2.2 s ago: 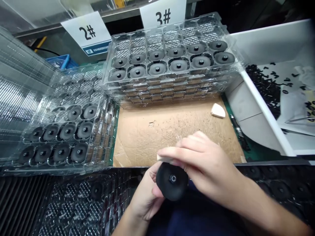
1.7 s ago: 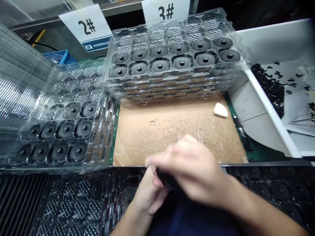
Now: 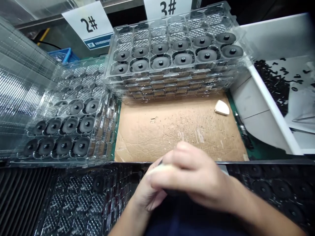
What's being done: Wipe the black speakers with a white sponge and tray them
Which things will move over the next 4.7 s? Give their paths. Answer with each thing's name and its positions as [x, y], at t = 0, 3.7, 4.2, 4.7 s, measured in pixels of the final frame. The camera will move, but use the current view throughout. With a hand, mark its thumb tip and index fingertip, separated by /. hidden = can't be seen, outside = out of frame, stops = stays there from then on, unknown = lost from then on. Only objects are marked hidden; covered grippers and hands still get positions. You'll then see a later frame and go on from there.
black speaker: [170, 190] [161, 174] [162, 173] hidden
white wedge sponge: [158, 170] [174, 140] [185, 149] [155, 156]
left hand: [169, 177]/[177, 157] [161, 181]/[165, 152] [162, 180]/[168, 154] unknown
right hand: [170, 170]/[154, 172] [180, 144]/[168, 141] [187, 155]/[176, 146] [171, 158]/[153, 159]

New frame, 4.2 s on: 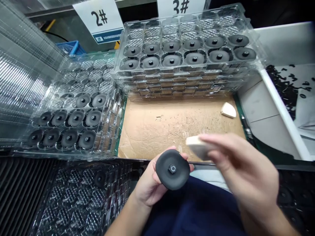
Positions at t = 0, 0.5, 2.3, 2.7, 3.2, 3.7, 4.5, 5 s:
black speaker: [172, 169] hidden [180, 137] [178, 122] [177, 148] [177, 156] [177, 172] [187, 174]
white wedge sponge: [198, 147] [169, 152] [171, 118] [184, 123] [198, 129] [174, 170] [189, 200] [182, 181]
right hand: [199, 153]/[188, 143] [185, 154]/[167, 154] [186, 121]/[171, 125] [190, 133]/[184, 132] [198, 134]/[190, 128] [196, 181]/[174, 177] [186, 188]/[168, 180] [212, 175]/[191, 164]

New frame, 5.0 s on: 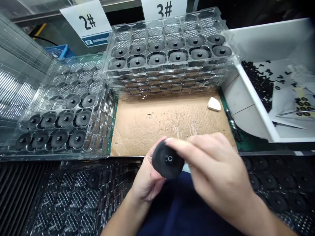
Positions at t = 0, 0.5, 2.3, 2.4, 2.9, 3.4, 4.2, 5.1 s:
black speaker: [168, 159] hidden [165, 169] [162, 168] [157, 162] [166, 163] [166, 183] [168, 167]
white wedge sponge: [158, 161] [154, 147] [157, 149] [179, 127] [182, 134] [186, 130] stops
right hand: [185, 155]/[169, 149] [168, 154]/[152, 153] [169, 150]/[151, 149] [182, 126]/[174, 121] [184, 133]/[180, 129] [194, 132]/[192, 124] [178, 191]/[173, 182] [184, 173]/[181, 171]

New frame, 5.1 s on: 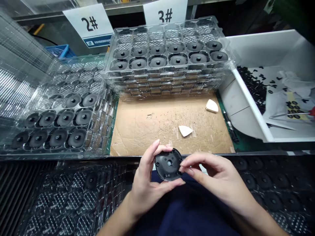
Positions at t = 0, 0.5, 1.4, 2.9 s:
left hand: [179, 183]/[157, 142] [178, 178]/[166, 153] [179, 185]/[155, 148] [229, 222]/[227, 200]
right hand: [184, 170]/[181, 168] [185, 166]/[183, 169] [195, 178]/[188, 182] [281, 187]/[278, 183]

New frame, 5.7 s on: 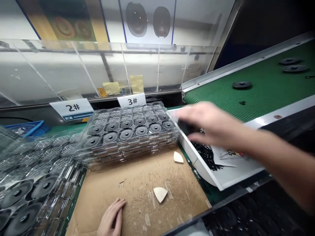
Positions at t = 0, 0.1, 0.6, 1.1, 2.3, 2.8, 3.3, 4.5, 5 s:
white wedge sponge: [160, 193] [160, 193] [160, 193] [160, 193] outside outside outside outside outside
black speaker: [188, 127] [180, 179] [170, 222] [160, 228] outside outside outside outside outside
left hand: [121, 212]/[125, 204] [122, 212]/[125, 204] outside/[155, 201] [150, 235]/[153, 206] outside/[117, 226] outside/[129, 229] outside outside/[129, 229] outside/[134, 228]
right hand: [189, 135]/[176, 116] [186, 182]/[164, 166] outside/[152, 205] [161, 235]/[157, 198] outside outside outside outside outside

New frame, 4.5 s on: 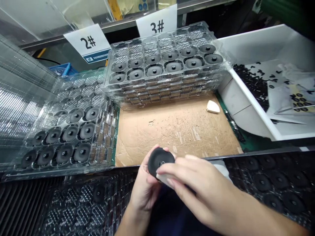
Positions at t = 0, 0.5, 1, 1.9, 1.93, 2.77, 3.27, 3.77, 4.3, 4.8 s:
white wedge sponge: [165, 179] [166, 151] [162, 143] [148, 162] [150, 161] [172, 154] [146, 151] [147, 157] [184, 157] [166, 162]
black speaker: [161, 163] [168, 168] [166, 171] [163, 180] [163, 161] [150, 157] [153, 165] [161, 171] [157, 170] [161, 170]
left hand: [163, 172]/[164, 146] [160, 177]/[168, 147] [156, 173]/[172, 152] [157, 176]/[165, 162] [157, 173]/[162, 163] [146, 168]/[147, 144] [155, 171]/[159, 148] [147, 185]/[157, 148] [149, 181]/[155, 150] [152, 190]/[157, 151]
right hand: [164, 173]/[151, 170] [182, 163]/[168, 161] [173, 150]/[160, 150] [163, 163]/[151, 168] [162, 169]/[148, 174] [174, 154]/[167, 151] [158, 159]/[147, 149] [167, 155]/[150, 158] [186, 156]/[179, 151] [178, 161]/[160, 160]

